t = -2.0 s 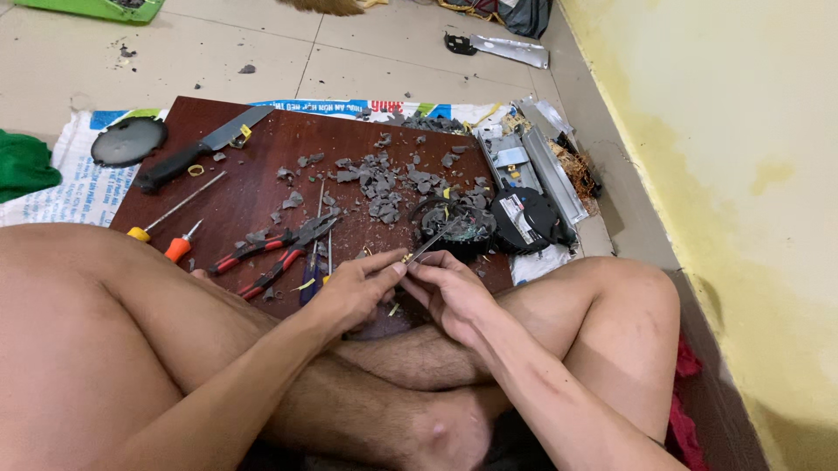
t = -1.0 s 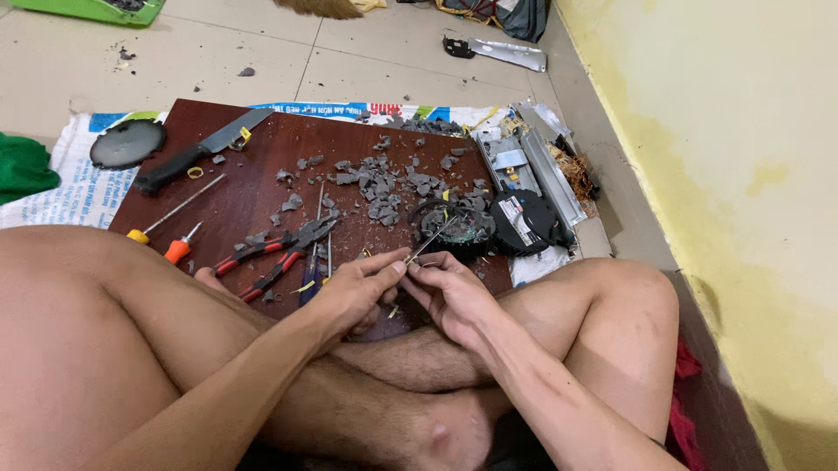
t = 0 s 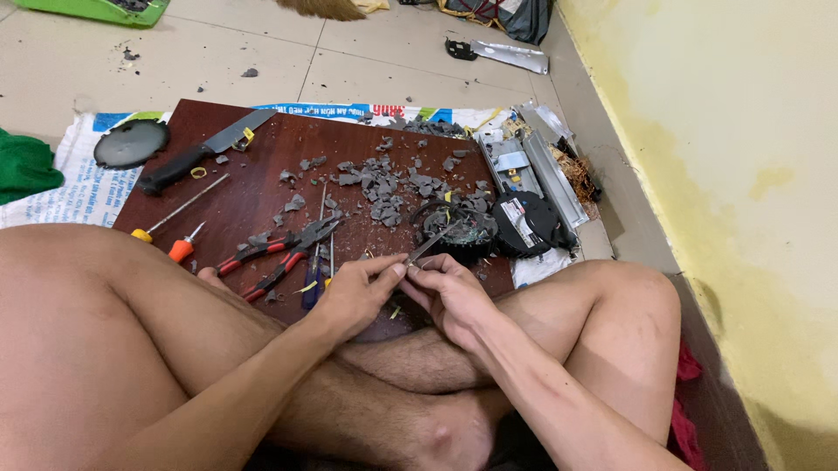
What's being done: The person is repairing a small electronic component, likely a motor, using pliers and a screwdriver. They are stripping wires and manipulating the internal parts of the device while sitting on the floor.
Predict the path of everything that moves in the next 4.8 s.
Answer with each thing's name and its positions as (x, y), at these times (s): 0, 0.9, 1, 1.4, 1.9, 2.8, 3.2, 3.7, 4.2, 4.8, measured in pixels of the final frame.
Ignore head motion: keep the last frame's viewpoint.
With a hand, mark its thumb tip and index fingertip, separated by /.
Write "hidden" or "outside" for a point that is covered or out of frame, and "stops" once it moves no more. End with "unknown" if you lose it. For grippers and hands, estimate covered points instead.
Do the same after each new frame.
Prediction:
small wooden-handled knife: (403, 266) (404, 265) (404, 265) (396, 260) (373, 254) (376, 263) (374, 263) (360, 260) (350, 261) (361, 261)
small yellow-taped coil: (411, 264) (412, 261) (412, 261) (409, 257) (416, 259) (402, 282) (399, 275) (409, 274) (403, 265) (388, 266)
left hand: (402, 268)/(409, 254) (404, 271)/(410, 256) (404, 268)/(410, 255) (394, 256)/(404, 249) (370, 241)/(383, 239) (393, 272)/(392, 270) (395, 271)/(395, 273) (377, 259)/(381, 265) (381, 271)/(376, 254) (386, 260)/(386, 263)
right hand: (407, 267)/(418, 263) (412, 265)/(419, 257) (412, 264)/(419, 256) (411, 260)/(414, 255) (414, 269)/(424, 258) (410, 284)/(407, 267) (403, 261)/(406, 268) (410, 272)/(405, 262) stops

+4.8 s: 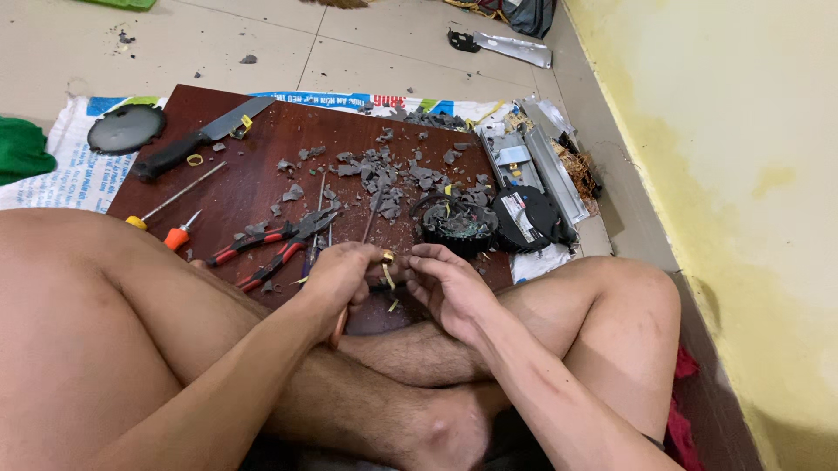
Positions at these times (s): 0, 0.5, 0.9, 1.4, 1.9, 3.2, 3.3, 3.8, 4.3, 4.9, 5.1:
left hand: (386, 252)/(386, 255) (380, 247)/(384, 251) (393, 254)/(390, 250) (394, 258)/(391, 262) (397, 260)/(394, 264) (395, 266)/(389, 271) (396, 266)/(391, 266) (382, 255)/(380, 260) (381, 256)/(380, 255) (382, 248)/(376, 264) (380, 243)/(377, 253)
right hand: (409, 260)/(412, 249) (422, 257)/(425, 246) (399, 255)/(397, 251) (397, 262)/(395, 258) (404, 254)/(399, 258) (412, 241)/(407, 237) (395, 262)/(388, 264) (403, 248)/(396, 260) (384, 266)/(383, 246) (389, 254)/(388, 247) (388, 254)/(388, 246)

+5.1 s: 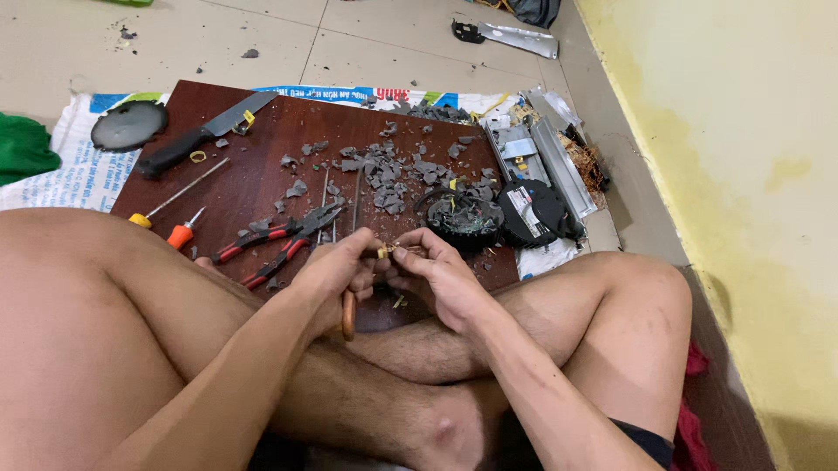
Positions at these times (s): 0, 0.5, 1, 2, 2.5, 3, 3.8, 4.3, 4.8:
small wooden-handled knife: (354, 243) (339, 242) (328, 241) (361, 252) (308, 223) (360, 248) (373, 248) (363, 253) (368, 255)
small yellow-taped coil: (382, 253) (369, 247) (361, 243) (388, 264) (336, 235) (397, 258) (407, 261) (398, 256) (406, 265)
thin copper wire strand: (405, 249) (394, 245) (387, 245) (396, 268) (422, 219) (430, 266) (416, 273) (415, 303) (425, 312)
left hand: (386, 240)/(382, 251) (368, 239)/(360, 246) (362, 233)/(359, 242) (388, 257)/(388, 261) (334, 223)/(340, 235) (394, 251)/(389, 251) (404, 253)/(397, 264) (398, 245)/(393, 261) (414, 256)/(400, 268)
right hand: (394, 252)/(394, 244) (424, 242)/(428, 237) (416, 249)/(412, 247) (398, 260)/(392, 274) (501, 213)/(486, 218) (440, 234)/(455, 245) (400, 263)/(410, 284) (403, 260)/(404, 277) (406, 270)/(402, 281)

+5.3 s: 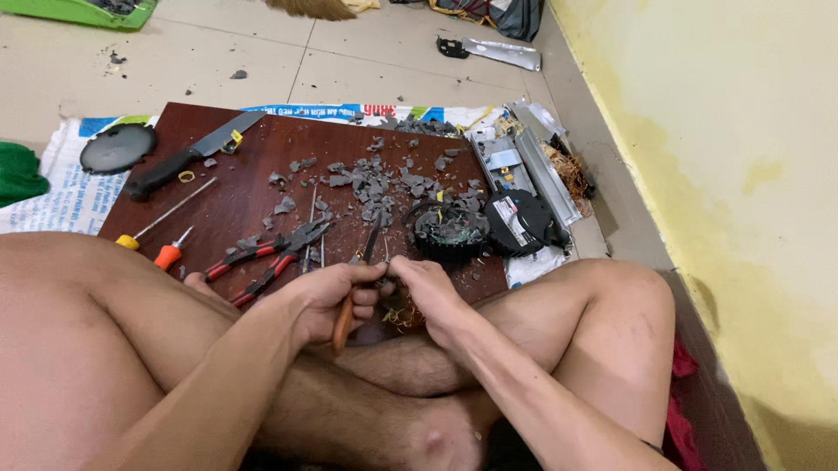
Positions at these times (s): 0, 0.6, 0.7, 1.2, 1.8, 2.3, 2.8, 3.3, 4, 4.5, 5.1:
small wooden-handled knife: (361, 270) (347, 267) (341, 266) (308, 257) (326, 271) (322, 275) (338, 267) (383, 254) (389, 262) stops
small yellow-taped coil: (388, 268) (381, 268) (374, 267) (343, 261) (365, 289) hidden hidden hidden hidden hidden hidden
thin copper wire strand: (403, 315) (394, 302) (394, 307) (427, 267) (417, 280) (408, 292) (399, 305) (388, 319) stops
left hand: (391, 267)/(381, 273) (381, 261)/(373, 270) (378, 260)/(373, 267) (341, 253)/(340, 255) (355, 276)/(351, 287) (343, 264)/(338, 271) (351, 260)/(358, 271) (391, 243)/(401, 256) (388, 264)/(395, 253) stops
right hand: (387, 273)/(384, 283) (389, 274)/(382, 293) (387, 269)/(387, 277) (463, 230)/(452, 241) (421, 259)/(420, 259) (405, 277)/(412, 275) (376, 283)/(385, 275) (421, 258)/(407, 248) (396, 262)/(388, 254) (408, 258)/(404, 259) (408, 259)/(403, 258)

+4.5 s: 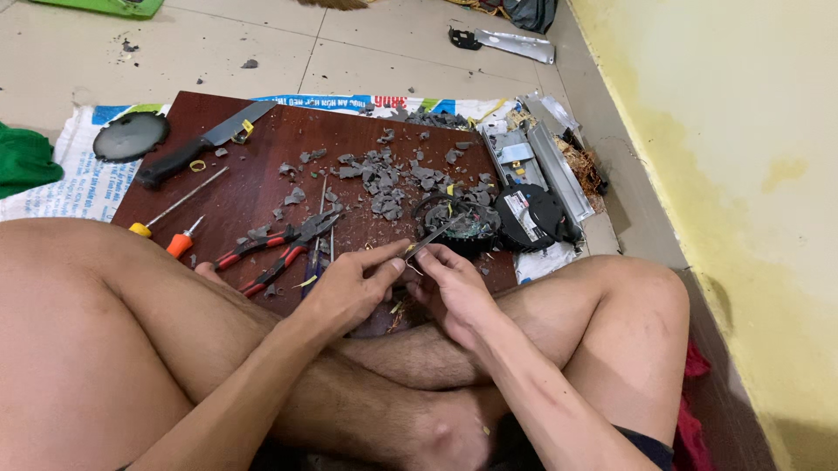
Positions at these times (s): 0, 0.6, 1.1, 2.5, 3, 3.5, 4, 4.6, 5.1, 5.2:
left hand: (401, 269)/(409, 247) (398, 263)/(410, 248) (395, 252)/(403, 238) (400, 259)/(405, 241) (401, 264)/(410, 247) (400, 265)/(411, 250) (393, 258)/(403, 249) (401, 265)/(408, 249) stops

